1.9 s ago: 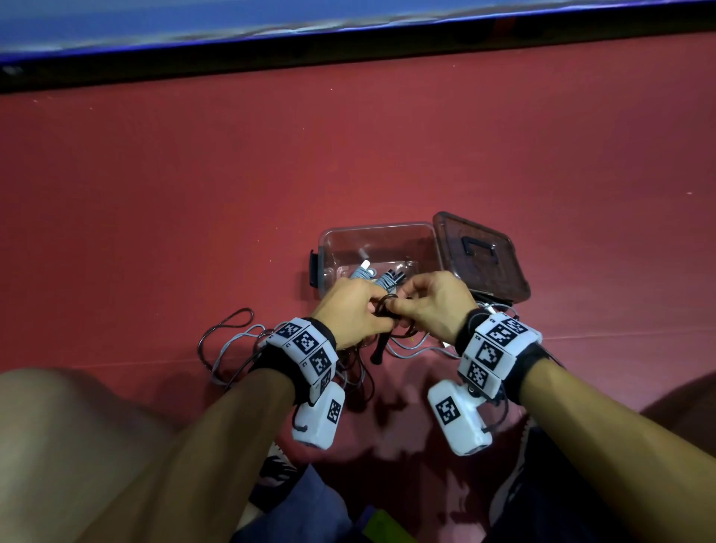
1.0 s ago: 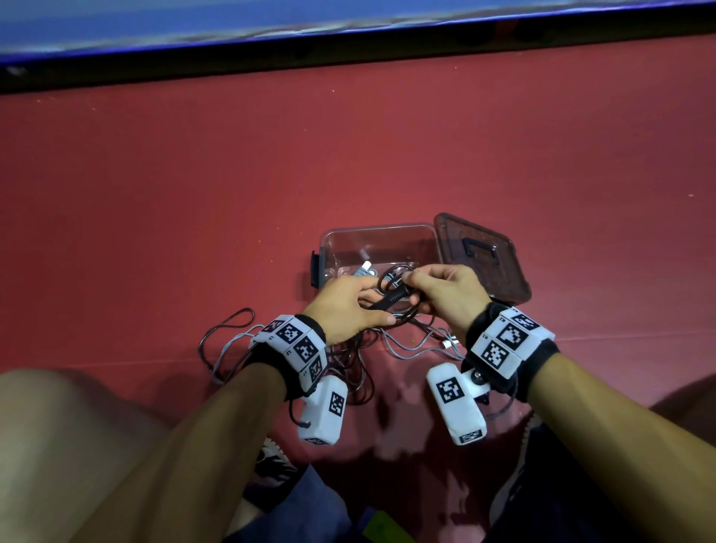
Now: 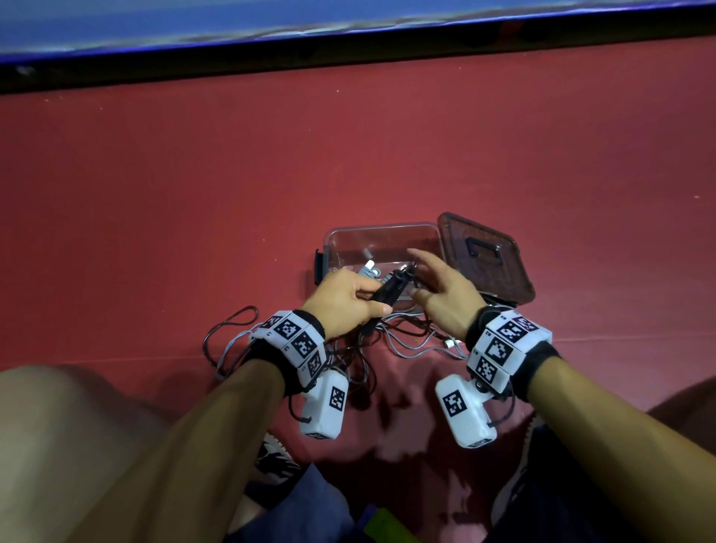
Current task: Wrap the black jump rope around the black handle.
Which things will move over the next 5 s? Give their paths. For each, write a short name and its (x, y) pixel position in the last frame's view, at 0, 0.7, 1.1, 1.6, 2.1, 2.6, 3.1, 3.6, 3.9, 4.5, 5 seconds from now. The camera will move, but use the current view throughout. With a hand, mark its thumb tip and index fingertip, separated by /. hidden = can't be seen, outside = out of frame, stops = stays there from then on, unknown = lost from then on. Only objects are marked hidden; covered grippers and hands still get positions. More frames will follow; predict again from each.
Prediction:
black jump rope with black handles: (387, 293) (389, 283) (384, 277) (353, 274) (373, 317) (389, 298) (373, 279) (370, 316) (382, 331) (382, 273) (378, 294)
left hand: (387, 310)/(392, 305) (392, 293)/(402, 285) (389, 282)/(397, 275) (359, 279)/(362, 273) (372, 330)/(373, 331) (377, 325)/(389, 320) (372, 291)/(380, 291) (359, 325)/(363, 322) (370, 337)/(374, 331) (378, 294)/(390, 282) (374, 309)/(365, 315)
right hand: (407, 292)/(400, 256) (385, 304)/(396, 314) (387, 323)/(395, 323) (393, 312)/(395, 318) (381, 318)/(396, 320) (403, 275)/(399, 283) (392, 305)/(392, 319) (384, 320)/(387, 328) (384, 309)/(390, 312) (402, 285)/(398, 302) (393, 327)/(395, 332)

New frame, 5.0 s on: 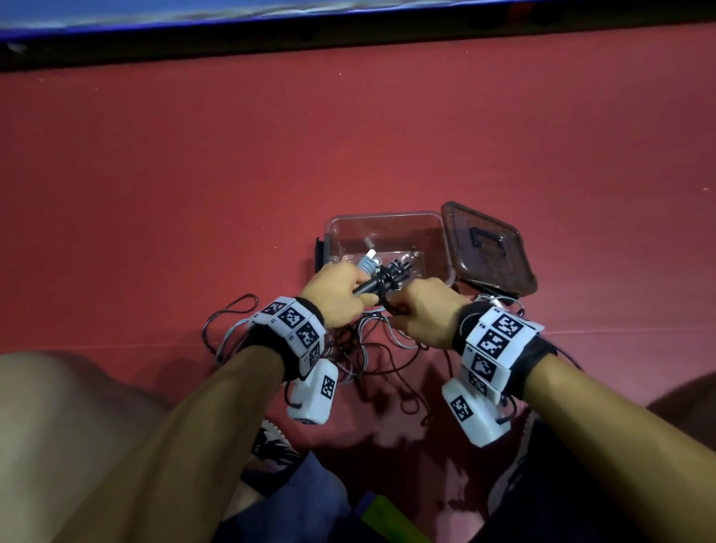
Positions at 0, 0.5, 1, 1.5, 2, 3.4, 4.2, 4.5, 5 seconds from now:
black jump rope with black handles: (380, 283) (385, 329) (395, 292) (385, 260) (383, 284) (398, 273) (382, 275) (381, 302) (388, 324)
left hand: (376, 299)/(367, 305) (376, 332)/(380, 325) (381, 312)/(399, 299) (382, 275)/(386, 278) (377, 299)/(369, 293) (385, 289)/(388, 283) (367, 283)/(362, 286) (376, 305)/(371, 302) (356, 318)/(379, 321)
right hand: (395, 317)/(397, 322) (389, 320)/(391, 318) (405, 273)/(397, 278) (389, 296)/(401, 314) (395, 307)/(406, 316) (407, 300)/(405, 308) (404, 314)/(379, 303) (389, 312)/(392, 303) (394, 314)/(392, 304)

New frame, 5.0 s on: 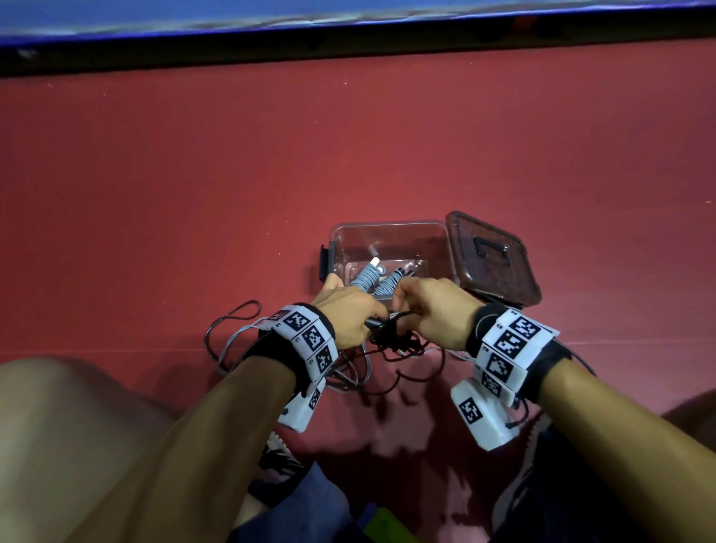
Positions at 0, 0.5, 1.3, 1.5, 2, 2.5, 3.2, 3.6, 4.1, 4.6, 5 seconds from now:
black jump rope with black handles: (394, 334) (404, 328) (398, 276) (393, 282) (392, 332) (397, 340) (406, 289) (394, 266) (387, 289) (400, 340) (392, 335)
left hand: (361, 328)/(384, 330) (388, 336)/(402, 327) (385, 287)/(379, 284) (382, 290)/(376, 293) (372, 320)/(373, 325) (372, 333)/(378, 337) (391, 307)/(408, 286) (393, 283)/(392, 284) (381, 298)/(365, 299) (374, 331)/(379, 328) (369, 323)/(388, 322)
right hand: (400, 324)/(399, 314) (392, 302)/(420, 310) (399, 315)/(401, 328) (395, 327)/(404, 331) (393, 324)/(387, 322) (384, 325)/(400, 317) (415, 289)/(400, 288) (394, 289)/(394, 314) (390, 327)/(388, 330) (387, 321)/(393, 318) (383, 313)/(401, 329)

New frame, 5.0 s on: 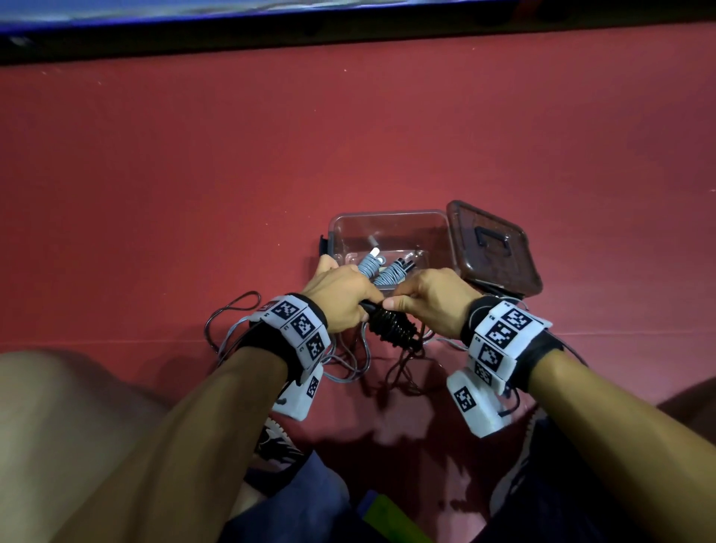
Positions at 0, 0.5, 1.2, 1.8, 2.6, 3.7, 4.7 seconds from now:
black jump rope with black handles: (392, 325) (391, 320) (396, 286) (386, 268) (383, 264) (383, 262) (393, 271)
left hand: (368, 313)/(387, 311) (373, 299)/(391, 302) (403, 290)/(393, 291) (399, 288)/(397, 266) (383, 281)/(389, 258) (399, 282)/(384, 253) (395, 269)/(401, 262)
right hand: (383, 303)/(400, 318) (387, 295)/(385, 308) (398, 272)/(397, 279) (402, 266)/(408, 274) (396, 263)/(397, 272) (409, 268)/(402, 280) (406, 256)/(403, 270)

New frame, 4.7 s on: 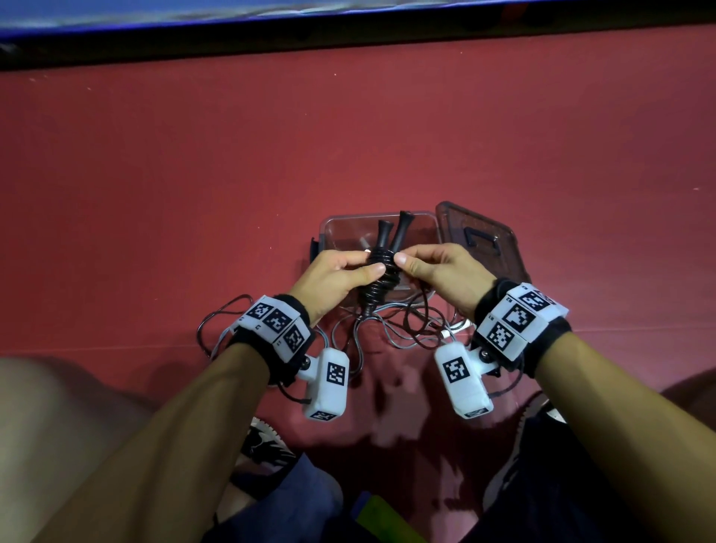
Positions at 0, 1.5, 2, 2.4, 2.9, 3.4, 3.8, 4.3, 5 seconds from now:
left hand: (382, 270)/(389, 263) (392, 275)/(386, 252) (368, 270)/(384, 241) (408, 291)/(400, 235) (372, 277)/(370, 259) (390, 274)/(393, 251) (389, 273)/(385, 253) (383, 279)/(396, 253) (385, 264)/(387, 248)
right hand: (393, 256)/(391, 270) (399, 262)/(399, 268) (401, 255)/(404, 272) (396, 258)/(407, 274) (396, 261)/(395, 267) (393, 248)/(398, 258) (402, 249)/(397, 262) (397, 249)/(400, 255) (398, 247)/(405, 266)

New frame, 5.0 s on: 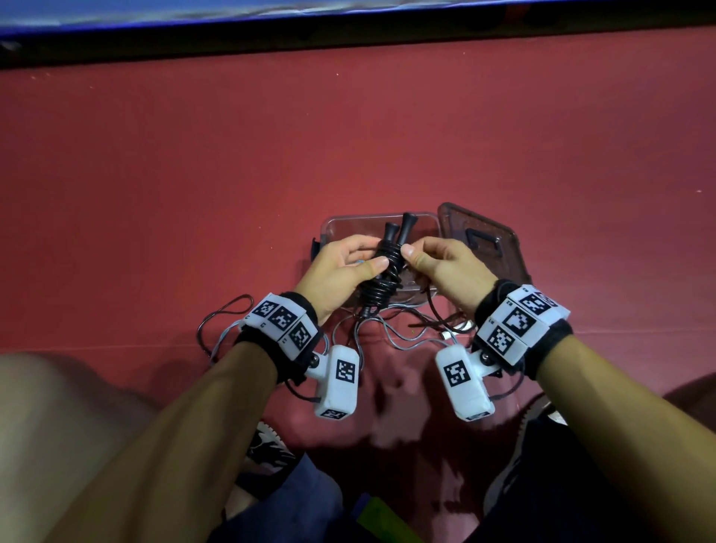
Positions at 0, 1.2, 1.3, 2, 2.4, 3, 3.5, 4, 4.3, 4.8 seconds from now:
left hand: (387, 265)/(389, 249) (379, 273)/(384, 246) (375, 272)/(388, 247) (383, 277)/(386, 241) (367, 265)/(382, 232) (398, 279)/(389, 238) (374, 279)/(388, 252) (387, 278)/(389, 255) (369, 273)/(381, 252) (366, 261)/(378, 242)
right hand: (400, 248)/(407, 267) (397, 253)/(401, 263) (397, 249)/(398, 260) (399, 251)/(406, 259) (398, 245)/(388, 248) (398, 251)/(389, 263) (391, 261)/(390, 258) (393, 270)/(386, 257) (398, 270)/(391, 259) (395, 277)/(393, 261)

